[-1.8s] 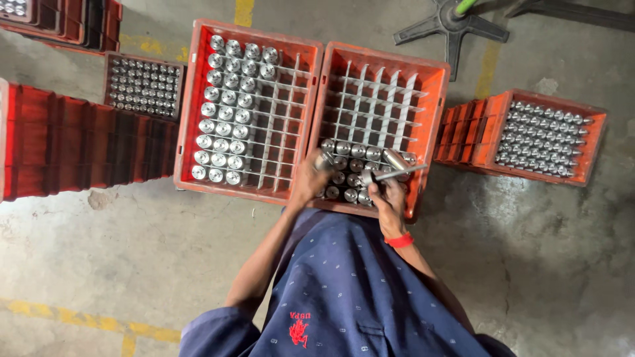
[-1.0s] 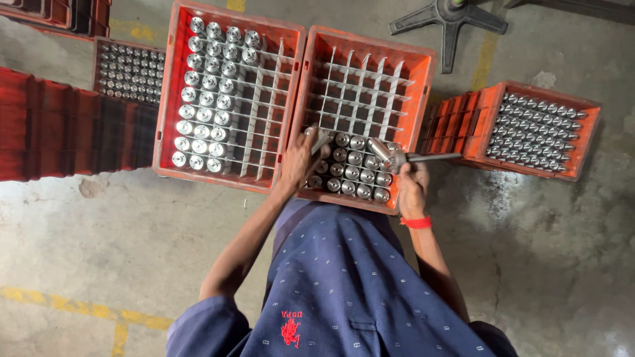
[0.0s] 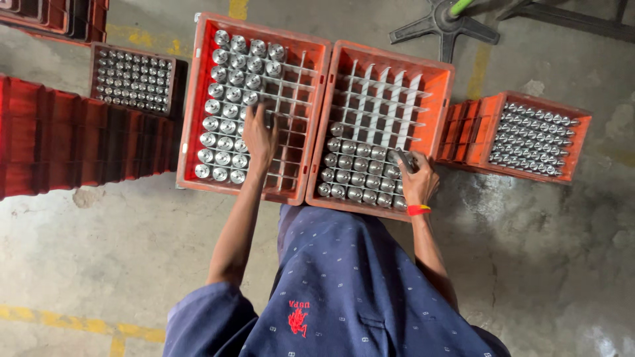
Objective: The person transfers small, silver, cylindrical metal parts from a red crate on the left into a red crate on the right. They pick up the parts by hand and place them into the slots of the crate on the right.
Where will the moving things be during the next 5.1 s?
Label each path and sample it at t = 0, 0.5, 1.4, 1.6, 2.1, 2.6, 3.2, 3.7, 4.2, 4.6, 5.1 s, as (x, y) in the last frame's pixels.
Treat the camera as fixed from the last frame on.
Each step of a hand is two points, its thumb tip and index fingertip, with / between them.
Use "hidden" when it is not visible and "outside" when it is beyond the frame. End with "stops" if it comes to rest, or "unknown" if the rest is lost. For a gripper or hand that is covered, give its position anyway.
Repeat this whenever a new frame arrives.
metal gauge tool with long rod handle: (405, 162) (407, 191) (377, 180) (377, 177) (416, 172) (414, 199) (404, 196) (375, 173) (413, 167) (410, 184) (396, 179)
silver cylindrical metal part: (273, 68) (274, 70) (346, 190) (351, 197) (350, 133) stops
silver cylindrical metal part: (276, 52) (276, 52) (276, 52) (276, 52) (276, 52) (277, 53) (276, 81) (342, 186) (354, 167) (366, 135) (366, 134)
left hand: (276, 114)/(266, 103) (285, 72)/(269, 56) (345, 199)/(346, 183) (361, 209)/(352, 195) (336, 143)/(355, 124) (282, 64)/(270, 38) (296, 90)/(282, 79) (345, 196)/(343, 179) (361, 178)/(350, 159) (358, 146)/(364, 137) (245, 164)/(233, 149)
right hand: (399, 160)/(411, 154) (389, 192)/(387, 177) (359, 197)/(360, 171) (367, 197)/(361, 176) (399, 176)/(399, 164) (400, 200)/(398, 195) (387, 200)/(386, 190) (356, 191)/(357, 166) (395, 174)/(395, 161) (390, 190)/(392, 177) (380, 187)/(381, 174)

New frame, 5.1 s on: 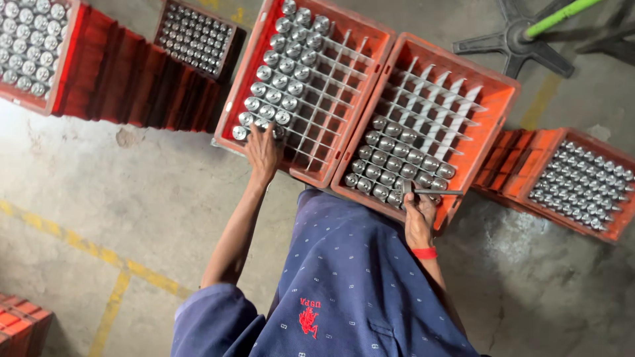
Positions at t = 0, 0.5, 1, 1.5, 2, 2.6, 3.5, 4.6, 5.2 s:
metal gauge tool with long rod handle: (426, 191) (410, 188) (409, 192) (466, 195) (444, 206) (421, 194) (422, 200) (443, 197) (409, 182)
silver cylindrical metal part: (282, 117) (277, 145) (374, 195) (406, 163) (423, 143) stops
silver cylindrical metal part: (278, 132) (278, 132) (278, 132) (278, 132) (278, 132) (257, 144) (395, 207) (438, 149) (438, 149)
silver cylindrical metal part: (267, 111) (267, 111) (267, 111) (267, 111) (267, 111) (267, 111) (267, 111) (262, 125) (342, 161)
left hand: (280, 141)/(272, 123) (266, 145)/(275, 136) (375, 204)/(375, 189) (403, 178)/(402, 149) (363, 154)/(365, 141) (263, 155)/(250, 143) (391, 221)/(390, 206) (266, 130)/(254, 110) (346, 167)/(344, 156)
right hand: (407, 195)/(411, 182) (391, 193)/(392, 179) (387, 202)/(393, 179) (442, 195)/(448, 180) (424, 205)/(425, 197) (402, 199)/(405, 186) (404, 213)/(406, 193) (423, 198)/(426, 186) (389, 189)/(392, 173)

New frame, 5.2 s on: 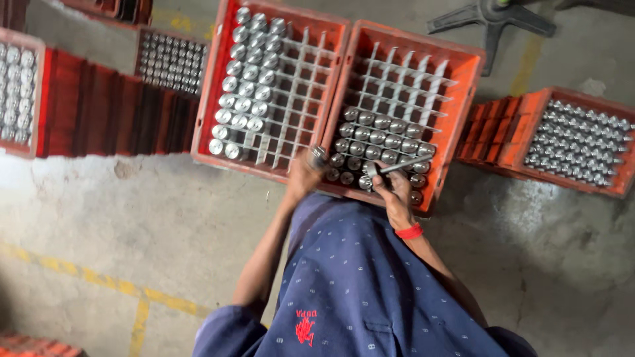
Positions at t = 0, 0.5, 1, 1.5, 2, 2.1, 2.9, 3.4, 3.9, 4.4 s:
metal gauge tool with long rod handle: (392, 168) (409, 182) (466, 181) (437, 178) (404, 175) (387, 171) (420, 176) (440, 176) (423, 171) (395, 165)
silver cylindrical metal part: (317, 157) (379, 194) (434, 135) stops
silver cylindrical metal part: hidden hidden hidden (230, 148) (222, 137) (261, 140) (375, 186) (353, 96) stops
silver cylindrical metal part: (219, 132) (219, 132) (219, 132) (219, 132) (219, 132) (219, 132) (219, 132) (219, 132) (220, 129) (275, 131)
left hand: (328, 163)/(324, 152) (379, 209)/(380, 190) (408, 148)/(429, 132) (236, 143)/(223, 132) (212, 150)/(216, 127) (265, 126)/(266, 125) (379, 198)/(373, 175) (344, 115)/(353, 96) (221, 126)/(214, 118) (296, 132)/(293, 137)
right hand: (373, 177)/(375, 161) (393, 196)/(395, 176) (448, 183)/(450, 171) (415, 183)/(419, 169) (387, 182)/(386, 170) (374, 177)/(374, 164) (401, 184)/(402, 170) (420, 181)/(421, 169) (404, 176)/(405, 164) (376, 176)/(377, 160)

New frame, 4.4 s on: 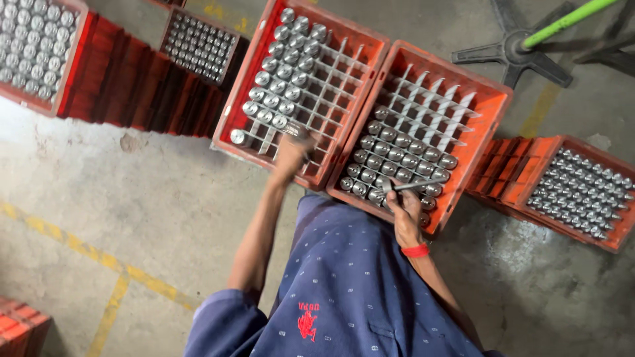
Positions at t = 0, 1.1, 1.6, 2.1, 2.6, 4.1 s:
metal gauge tool with long rod handle: (406, 186) (454, 198) (434, 203) (431, 208) (410, 181) (433, 197)
silver cylindrical metal part: (298, 134) (392, 121) stops
silver cylindrical metal part: (238, 137) hidden (238, 136) (225, 135) (371, 186) (409, 127)
left hand: (317, 137)/(312, 142) (375, 130)/(401, 113) (242, 130)/(233, 118) (223, 139)/(210, 125) (372, 198)/(370, 182) (287, 124)/(276, 108)
right hand: (386, 194)/(389, 178) (435, 197)/(436, 191) (417, 205)/(421, 192) (412, 209)/(419, 196) (390, 190)/(394, 173) (415, 200)/(417, 188)

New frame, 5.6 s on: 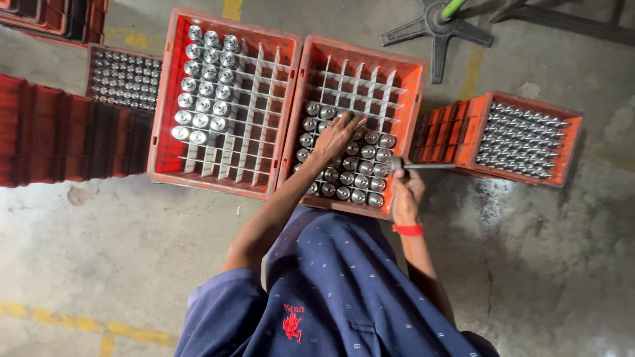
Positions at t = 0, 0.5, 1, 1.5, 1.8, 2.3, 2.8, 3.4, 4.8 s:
metal gauge tool with long rod handle: (416, 166) (395, 183) (380, 181) (357, 168) (360, 178) (431, 169) (404, 183) (378, 183) (402, 178)
silver cylindrical metal part: (197, 137) (197, 137) (186, 139) (321, 184) (334, 193) (372, 125) stops
silver cylindrical metal part: (180, 132) (180, 132) (180, 132) (180, 132) (180, 132) (180, 132) (180, 132) (170, 143) (390, 126)
left hand: (351, 130)/(368, 110) (234, 143)/(232, 120) (199, 146)/(177, 134) (325, 194)/(320, 179) (339, 207)/(340, 187) (362, 139)/(374, 109) (238, 131)/(240, 106) (177, 144)/(157, 134) (371, 139)/(386, 120)
right hand: (395, 174)/(400, 158) (377, 189)/(380, 175) (363, 190)/(364, 176) (338, 182)/(340, 163) (345, 195)/(346, 174) (412, 170)/(412, 161) (386, 186)/(385, 180) (360, 191)/(361, 178) (383, 183)/(387, 170)

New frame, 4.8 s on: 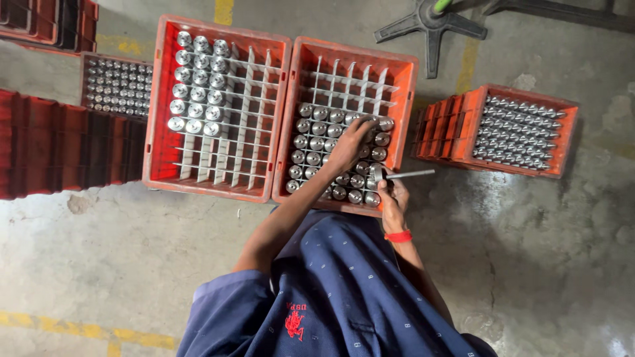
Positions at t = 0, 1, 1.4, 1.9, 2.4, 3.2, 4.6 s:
metal gauge tool with long rod handle: (398, 176) (363, 177) (355, 173) (401, 163) (390, 176) (364, 179) (383, 178)
silver cylindrical metal part: (211, 129) (228, 145) (322, 187) (311, 145) (308, 93) stops
silver cylindrical metal part: (193, 126) (193, 126) (193, 126) (193, 126) (193, 126) (197, 137) (310, 76)
left hand: (365, 138)/(379, 118) (251, 140)/(246, 146) (329, 198)/(325, 182) (324, 151)/(312, 128) (288, 114)/(293, 101) (218, 137)/(213, 133) (303, 99)/(307, 78)
right hand: (379, 181)/(382, 168) (345, 189)/(347, 173) (337, 189)/(340, 167) (381, 168)/(380, 157) (371, 182)/(373, 170) (345, 189)/(347, 175) (363, 182)/(366, 169)

